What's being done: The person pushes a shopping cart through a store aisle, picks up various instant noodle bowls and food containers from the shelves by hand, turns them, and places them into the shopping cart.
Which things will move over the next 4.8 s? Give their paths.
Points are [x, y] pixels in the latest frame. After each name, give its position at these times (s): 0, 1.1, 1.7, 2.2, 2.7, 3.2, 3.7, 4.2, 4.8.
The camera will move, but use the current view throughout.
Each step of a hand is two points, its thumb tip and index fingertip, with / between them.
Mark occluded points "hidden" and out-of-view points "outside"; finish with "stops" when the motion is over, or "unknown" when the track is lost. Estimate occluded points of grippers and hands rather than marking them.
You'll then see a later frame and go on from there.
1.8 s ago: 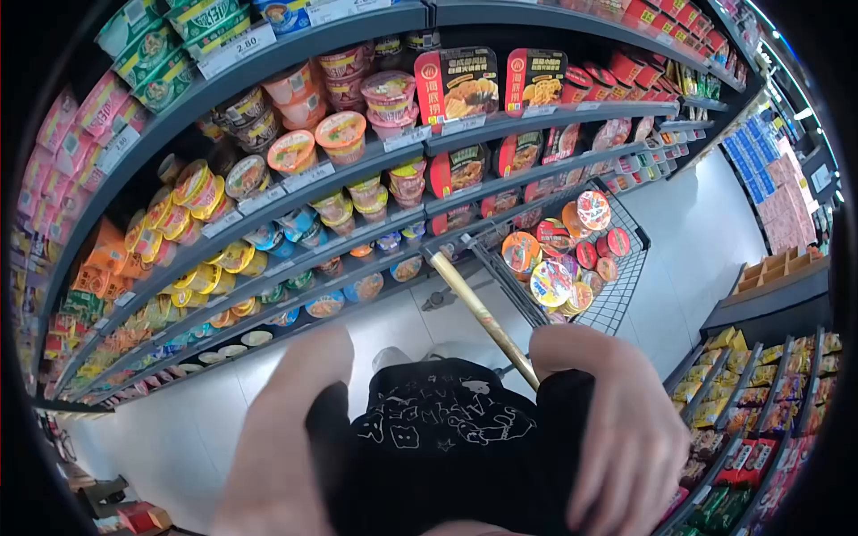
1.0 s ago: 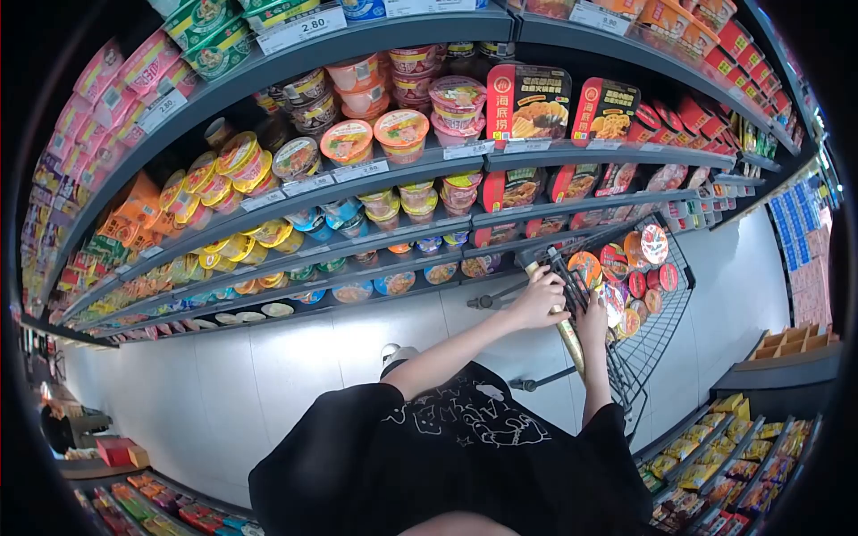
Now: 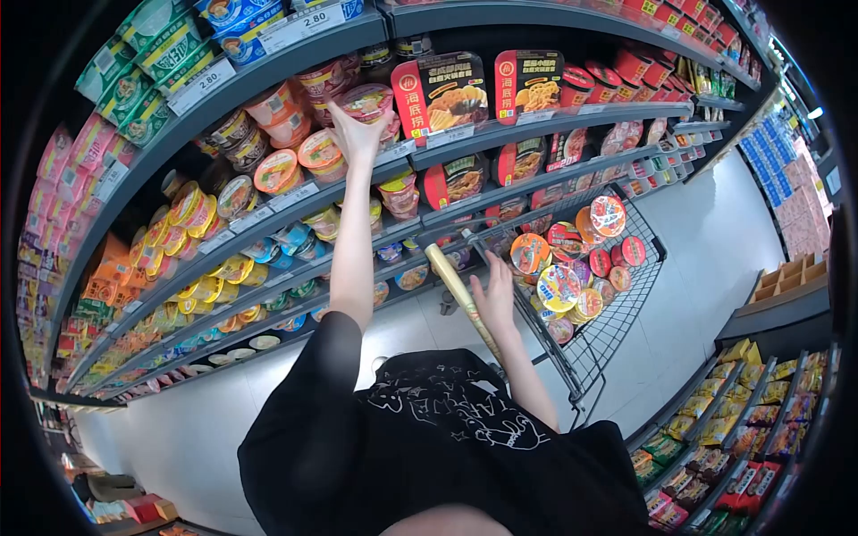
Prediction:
wire shopping cart with gold handle: [570, 295] [564, 289] [564, 289] [564, 289] [582, 270] [611, 253] [611, 266] [623, 278] [623, 273]
small pink noodle cup: [366, 107] [537, 231] [535, 237] [545, 252] [592, 324] [588, 329] [598, 313] [622, 298] [588, 317]
left hand: [393, 112]/[326, 96] [533, 254]/[524, 206] [529, 266]/[521, 216] [530, 249]/[531, 233] [529, 270]/[519, 263] [554, 257]/[551, 242] [623, 335]/[618, 327] [633, 322]/[628, 321] [623, 307]/[621, 305]
right hand: [475, 278]/[490, 253] [541, 251]/[555, 238] [545, 249]/[546, 249] [548, 254]/[555, 253] [599, 327]/[604, 322] [594, 327]/[598, 325] [601, 311]/[611, 304] [620, 298]/[627, 286] [585, 310]/[585, 300]

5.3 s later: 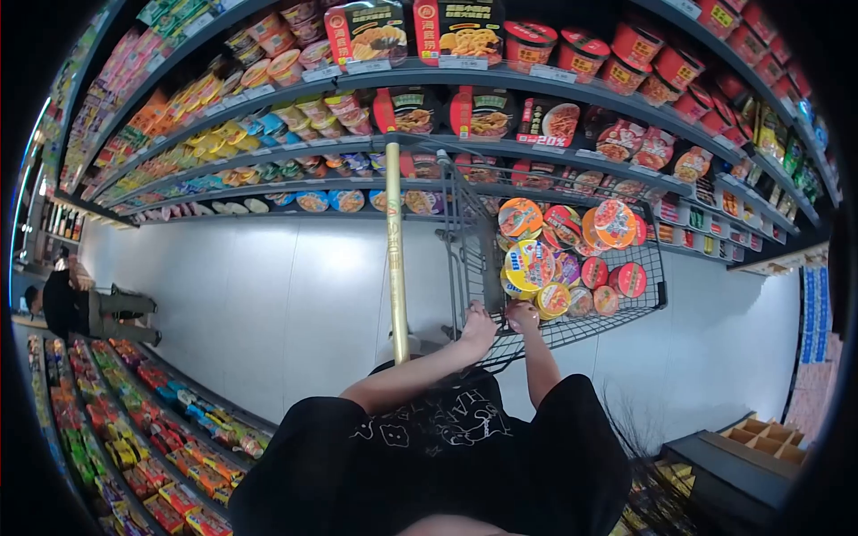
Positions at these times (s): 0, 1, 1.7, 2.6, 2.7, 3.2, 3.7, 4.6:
wire shopping cart with gold handle: [530, 261] [491, 260] [472, 277] [504, 289] [508, 287] [506, 274] [496, 270] [489, 271]
small pink noodle cup: [517, 315] [485, 328] stops
red instant rice tub with yellow label: [676, 68] [676, 68] [676, 68] [676, 68] [676, 68] [676, 68] [676, 68] [716, 135]
left hand: [482, 331]/[479, 324] [458, 329]/[450, 319] [423, 347]/[420, 326] [555, 358]/[552, 351] [559, 357]/[556, 352] [557, 349]/[558, 348] [557, 354]/[555, 338] [674, 279]/[660, 264]
right hand: [505, 318]/[517, 306] [552, 319]/[552, 324] [522, 342]/[522, 344] [601, 368]/[604, 348] [601, 365]/[605, 343] [613, 341]/[605, 334] [692, 128]/[707, 97] [725, 145]/[730, 140]

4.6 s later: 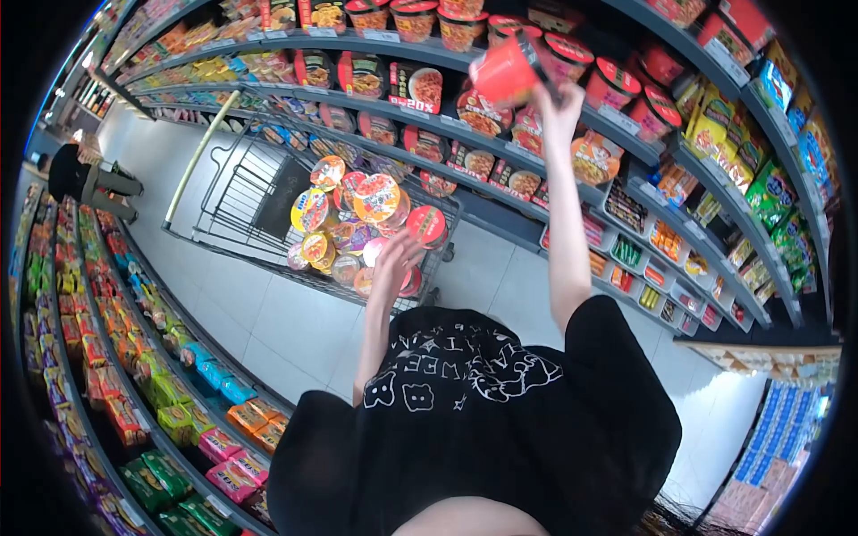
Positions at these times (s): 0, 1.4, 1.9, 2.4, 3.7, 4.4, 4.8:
red instant rice tub with yellow label: [508, 71] [492, 265] [505, 285] [509, 302] [426, 205] stops
left hand: [408, 250]/[409, 232] [453, 251]/[494, 273] [490, 296]/[490, 286] [493, 313]/[490, 292] [353, 251]/[359, 243] [361, 247]/[369, 238] [368, 246]/[373, 236]
right hand: [535, 88]/[560, 86] [528, 262]/[506, 254] [534, 276]/[528, 265] [550, 287]/[533, 273] [443, 209]/[449, 216] [453, 169]/[475, 170] outside

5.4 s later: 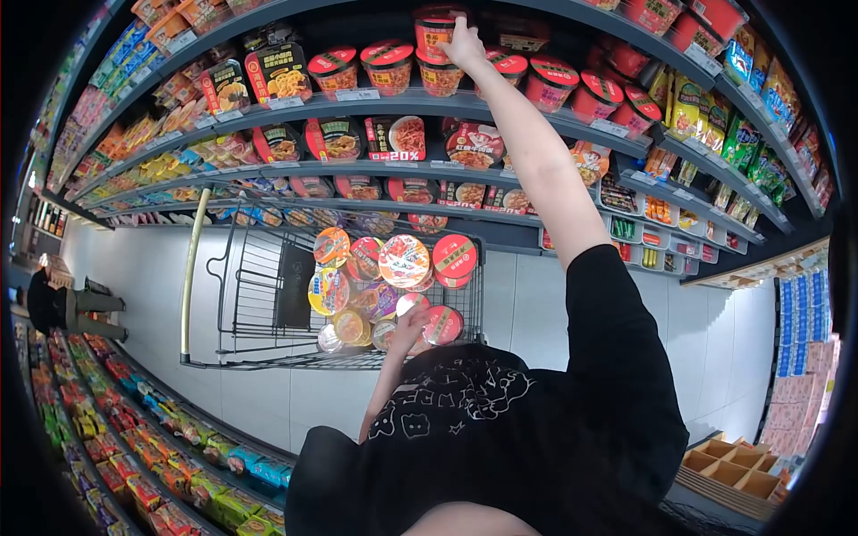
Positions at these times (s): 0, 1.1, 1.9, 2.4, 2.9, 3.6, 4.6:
red instant rice tub with yellow label: [454, 257] [447, 251] [317, 42] stops
red instant rice tub with pink label: [441, 324] [441, 324] [441, 324] [441, 324] [442, 319] [453, 281] [502, 241]
left hand: [428, 320]/[427, 307] [458, 284]/[418, 240] [341, 48]/[288, 35] [349, 89]/[295, 77] [429, 343]/[421, 331] [427, 274]/[419, 240] [494, 293]/[468, 249]
right hand: [437, 44]/[458, 14] [480, 264]/[467, 260] [516, 300]/[511, 290] [506, 314]/[503, 304] [461, 333]/[462, 316] [499, 281]/[491, 259] [502, 246]/[532, 215]

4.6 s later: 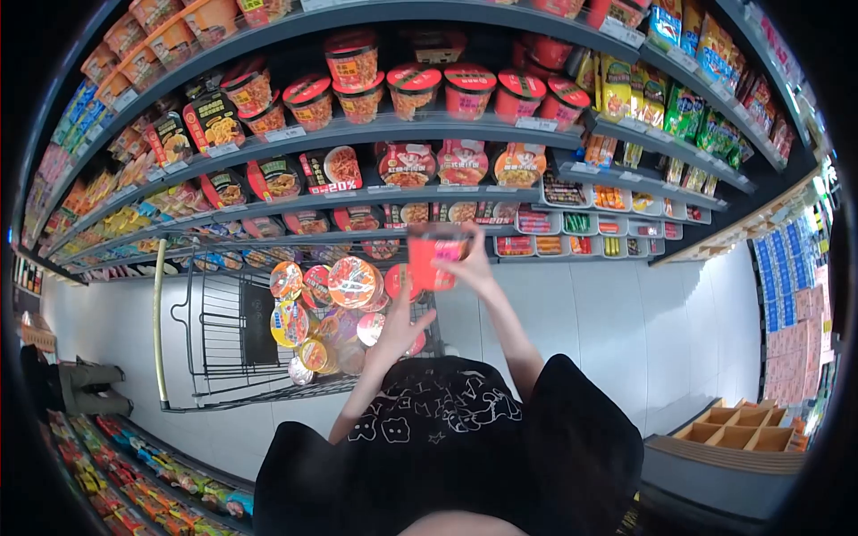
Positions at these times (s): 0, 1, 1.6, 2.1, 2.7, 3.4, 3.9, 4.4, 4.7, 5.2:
red instant rice tub with pink label: [438, 256] [477, 60] stops
small orange noodle cup: [378, 358] [378, 358] [378, 358] [378, 358] [384, 359] [389, 358] [389, 361] [379, 360] [315, 362] [127, 293]
left hand: [431, 309]/[400, 269] [406, 300]/[396, 273] [384, 93]/[395, 75] [392, 132]/[400, 99] [386, 362]/[376, 360] [382, 365]/[375, 360] [385, 369]/[378, 369] [373, 365]/[377, 357] [305, 369]/[310, 356] [120, 306]/[122, 293]
right hand: [437, 261]/[463, 226] [397, 88]/[398, 77] [432, 91]/[426, 86] [441, 95]/[434, 82] [478, 361]/[476, 351] [435, 358]/[434, 346] [395, 352]/[390, 346] [374, 350]/[370, 353] [320, 355]/[315, 349] [199, 372]/[204, 343]

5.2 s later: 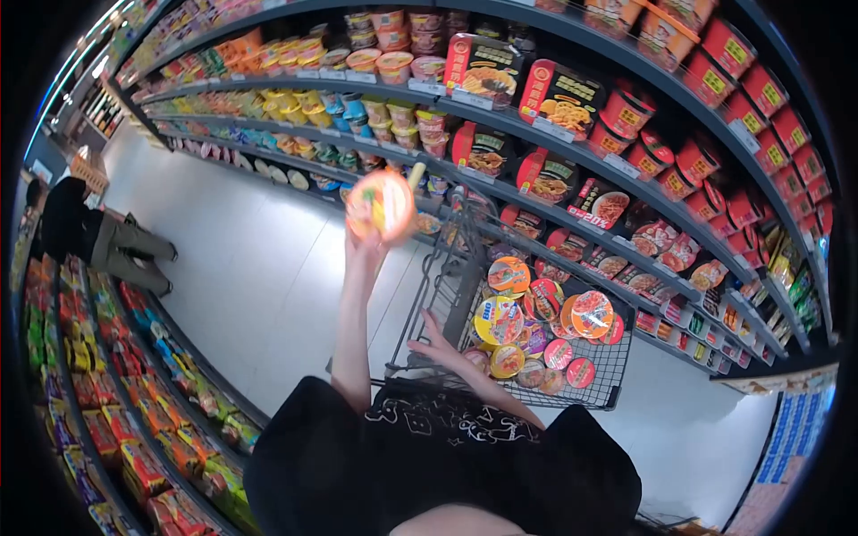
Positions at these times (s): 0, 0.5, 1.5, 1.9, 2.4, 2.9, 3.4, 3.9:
wire shopping cart with gold handle: [496, 322] [469, 296] [424, 285] [413, 286] [397, 290] [372, 278] [365, 277] [360, 259]
small orange noodle cup: [379, 206] [326, 66] [369, 46] stops
small orange noodle cup: [551, 382] [551, 382] [551, 382] [551, 382] [551, 382] [432, 351] [442, 363] [448, 368]
left hand: [374, 222]/[364, 201] [343, 73]/[316, 62] [335, 74]/[325, 51] [317, 196]/[327, 168] [289, 202]/[295, 179] [262, 188]/[256, 174] [255, 205]/[243, 189] [254, 205]/[240, 182]
right hand: [414, 342]/[424, 309] [375, 310]/[374, 288] [316, 269]/[334, 250] [319, 275]/[336, 247] [446, 373]/[459, 370] [400, 359]/[404, 364] [436, 350]/[441, 349] [430, 359]/[438, 360]

